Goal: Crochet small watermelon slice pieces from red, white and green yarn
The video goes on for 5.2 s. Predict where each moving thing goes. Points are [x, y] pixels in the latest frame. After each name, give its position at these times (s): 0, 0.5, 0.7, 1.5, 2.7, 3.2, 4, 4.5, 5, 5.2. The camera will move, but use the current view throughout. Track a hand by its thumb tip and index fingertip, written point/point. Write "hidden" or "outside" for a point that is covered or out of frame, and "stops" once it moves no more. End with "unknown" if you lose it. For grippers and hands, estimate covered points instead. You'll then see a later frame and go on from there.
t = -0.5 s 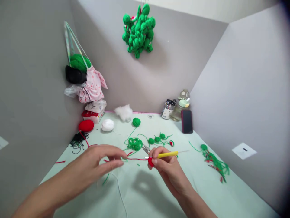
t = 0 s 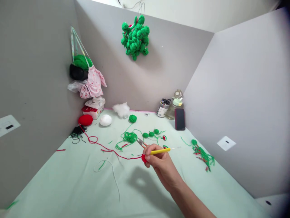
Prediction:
yellow-handled crochet hook: [160, 151] [168, 163] [169, 166] [166, 181] [167, 191] [166, 188] [149, 168] [151, 169] stops
small red crochet piece: [145, 159] [148, 169] [147, 169] [140, 170] outside outside [141, 185] [145, 186] stops
red yarn strand: [109, 150] [109, 150] [107, 157] [98, 166] [112, 157] stops
white yarn strand: [113, 171] [113, 171] [113, 171] [113, 171] [113, 171] [120, 178] [138, 175] [138, 174] [140, 174] [142, 172]
right hand: [144, 157]/[148, 156] [148, 166]/[153, 168] [147, 165]/[152, 169] [148, 169]/[140, 170] outside outside/[154, 209] [140, 181]/[140, 177] [143, 182]/[137, 169] [140, 184]/[142, 179] [142, 181]/[143, 178]

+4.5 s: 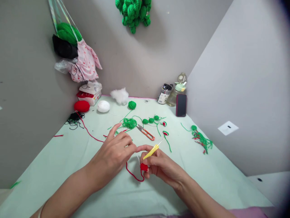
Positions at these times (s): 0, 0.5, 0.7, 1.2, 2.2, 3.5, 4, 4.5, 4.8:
yellow-handled crochet hook: [151, 152] [150, 154] [152, 153] [155, 157] [165, 194] [169, 183] [171, 166] [174, 153] [175, 152]
small red crochet piece: [144, 167] [143, 170] [144, 168] [145, 173] [149, 161] [143, 159] [148, 165] [148, 162] [147, 161]
white yarn strand: [138, 156] [140, 156] [142, 155] [143, 155] [149, 150] [145, 148] stops
left hand: [129, 146]/[135, 153] [131, 145]/[135, 152] [127, 143]/[130, 134] [137, 152]/[143, 159] [151, 160]/[148, 144] [150, 155]/[148, 145] [153, 158]/[150, 145] [151, 159]/[150, 148] [149, 154]/[149, 147]
right hand: [142, 164]/[137, 152] [140, 165]/[142, 161] [142, 163]/[143, 161] [142, 169]/[144, 166] [156, 166]/[147, 162] [154, 164]/[145, 160] [154, 158]/[150, 157] [162, 154]/[157, 156] [164, 155]/[159, 159]

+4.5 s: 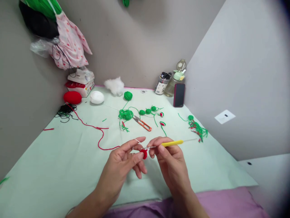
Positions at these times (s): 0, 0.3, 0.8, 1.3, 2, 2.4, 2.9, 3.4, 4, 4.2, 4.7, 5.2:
yellow-handled crochet hook: [171, 144] [173, 143] [182, 157] [173, 188] [183, 171] [187, 175] [182, 182] [182, 185] [183, 166] [183, 152] [168, 184] [177, 149]
small red crochet piece: [144, 154] [142, 152] [143, 153] [144, 155] [144, 161] [147, 165] [147, 156] [146, 154] [146, 158] [145, 159] [141, 154] [144, 157]
white yarn strand: [139, 142] [138, 141] [137, 142] [138, 142] [136, 137] [145, 142] [139, 141] [141, 143] [137, 141] [136, 140] [141, 142] [140, 145]
left hand: [147, 150]/[146, 139] [144, 146]/[145, 138] [143, 148]/[144, 138] [144, 146]/[144, 138] [140, 142]/[143, 134] [144, 147]/[156, 143] [141, 147]/[146, 140] [147, 153]/[148, 145] [148, 153]/[146, 138] [146, 154]/[145, 138] [150, 150]/[147, 137] [148, 154]/[149, 143]
right hand: [159, 145]/[153, 147] [160, 145]/[155, 150] [161, 154]/[154, 156] [151, 162]/[142, 158] [156, 162]/[148, 165] [158, 168]/[149, 172] [159, 161]/[148, 161] [157, 161]/[147, 159] [160, 160]/[153, 158] [166, 155]/[159, 157] [150, 159]/[142, 153] [162, 151]/[157, 153]

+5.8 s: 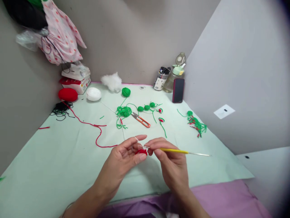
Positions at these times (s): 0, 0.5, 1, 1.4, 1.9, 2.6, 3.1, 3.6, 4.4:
yellow-handled crochet hook: [174, 151] [173, 147] [172, 144] [170, 148] [172, 142] [183, 191] [183, 156] [164, 191] [175, 161]
small red crochet piece: [142, 152] [141, 154] [139, 158] [146, 158] [144, 155] [143, 153] [143, 153] [147, 154] [148, 155]
white yarn strand: [138, 140] [137, 140] [139, 142] [139, 143] [137, 141] [136, 141] [134, 138] [143, 143] [139, 142]
left hand: [149, 152]/[146, 136] [146, 146]/[145, 134] [145, 148]/[148, 138] [151, 151]/[149, 139] [147, 152]/[146, 138] [145, 148]/[144, 137] [145, 149]/[142, 133] [151, 149]/[150, 137] [149, 150]/[147, 137]
right hand: [154, 149]/[149, 150] [158, 147]/[154, 148] [160, 144]/[155, 147] [155, 149]/[151, 151] [161, 143]/[155, 147] [154, 165]/[146, 162] [163, 153]/[155, 154] [149, 160]/[140, 159] [152, 154]/[148, 151]

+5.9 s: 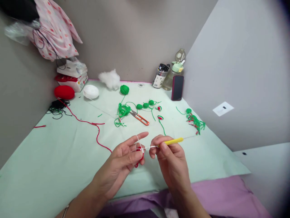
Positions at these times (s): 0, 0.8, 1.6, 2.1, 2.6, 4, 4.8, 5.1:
yellow-handled crochet hook: [173, 142] [173, 142] [169, 148] [167, 148] [171, 144] [179, 183] [181, 174] [175, 184]
small red crochet piece: [140, 155] [145, 150] [143, 148] [143, 145] [143, 147] [141, 146] [140, 148] [141, 149]
white yarn strand: [138, 139] [134, 136] [132, 135] [136, 137] [133, 135] [128, 134] stops
left hand: [145, 150]/[147, 134] [148, 147]/[143, 132] [145, 147]/[140, 130] [145, 143]/[143, 131] [146, 144]/[141, 130] [136, 139]/[135, 130] [144, 145]/[141, 129] [145, 146]/[140, 129]
right hand: [161, 141]/[156, 145] [160, 141]/[155, 144] [146, 147]/[149, 147] [146, 145]/[151, 146] [156, 142]/[152, 142] [154, 159]/[145, 158] [156, 157]/[145, 158] [151, 160]/[142, 156]

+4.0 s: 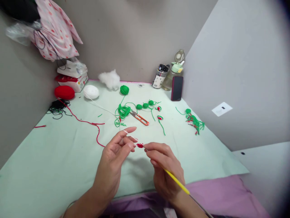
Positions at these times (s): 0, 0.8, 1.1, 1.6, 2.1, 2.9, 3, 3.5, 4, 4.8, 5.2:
yellow-handled crochet hook: [177, 182] [179, 172] [173, 182] [175, 153] [182, 151] [176, 143] [179, 146] [179, 145] [182, 159] [166, 170] [170, 147]
small red crochet piece: [140, 145] [139, 147] [140, 148] [142, 153] [141, 149] [142, 153] [142, 152] [144, 152] [142, 151] [141, 147] [144, 153]
white yarn strand: [128, 133] [132, 133] [130, 132] [136, 138] [137, 138] [136, 141] [136, 140] [136, 140] [134, 138] [135, 136] [137, 139]
left hand: [135, 138]/[134, 130] [143, 144]/[141, 129] [145, 146]/[139, 129] [145, 147]/[144, 133] [145, 145]/[146, 135] [144, 148]/[144, 138] [144, 148]/[144, 138] [144, 148]/[145, 137] [146, 147]/[144, 135] [146, 145]/[143, 131] [146, 147]/[146, 134]
right hand: [153, 158]/[144, 157] [154, 156]/[144, 156] [150, 159]/[141, 155] [158, 150]/[149, 152] [159, 147]/[151, 146] [162, 144]/[153, 148] [163, 146]/[154, 150] [165, 143]/[156, 147] [160, 154]/[150, 155] [147, 153]/[139, 149] [155, 144]/[147, 146]

